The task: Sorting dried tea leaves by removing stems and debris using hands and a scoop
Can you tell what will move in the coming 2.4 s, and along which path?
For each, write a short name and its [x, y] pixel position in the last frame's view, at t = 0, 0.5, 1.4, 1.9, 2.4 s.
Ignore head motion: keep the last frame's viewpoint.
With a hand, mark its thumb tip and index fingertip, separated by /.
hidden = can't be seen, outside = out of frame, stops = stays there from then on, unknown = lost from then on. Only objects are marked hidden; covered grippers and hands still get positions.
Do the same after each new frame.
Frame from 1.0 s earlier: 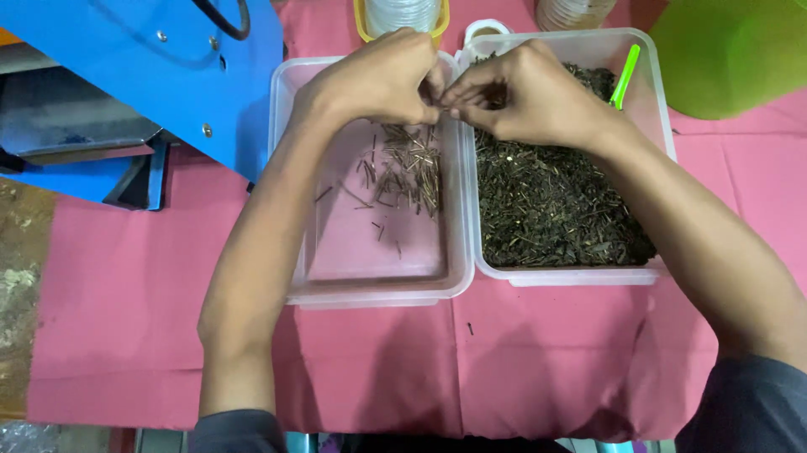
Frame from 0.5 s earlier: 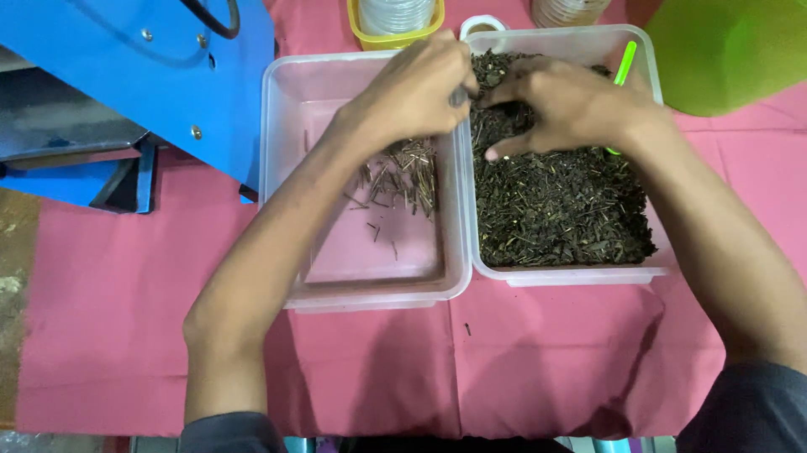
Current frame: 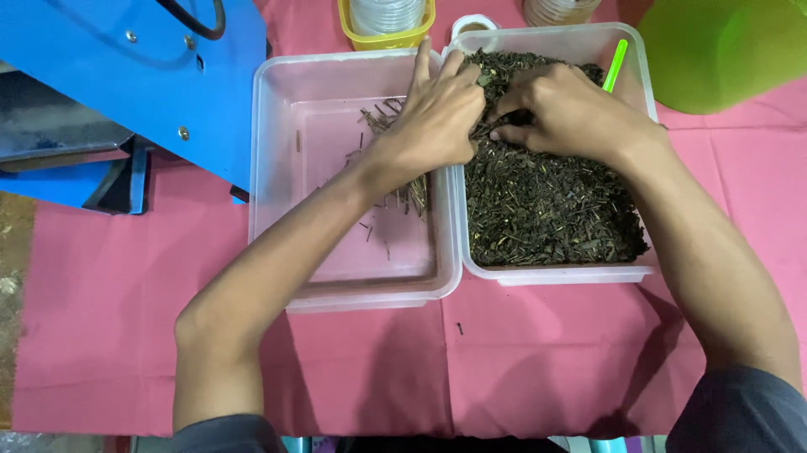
small dried tea stem: hidden hidden [516, 115] [517, 93] [510, 96]
left hand: [462, 142]/[463, 128] [485, 148]/[476, 135] [518, 124]/[515, 112] [513, 107]/[518, 94] [511, 99]/[511, 94]
right hand: [505, 135]/[491, 121] [525, 137]/[517, 106] [530, 117]/[517, 108] [528, 99]/[524, 88] [535, 74]/[524, 47]

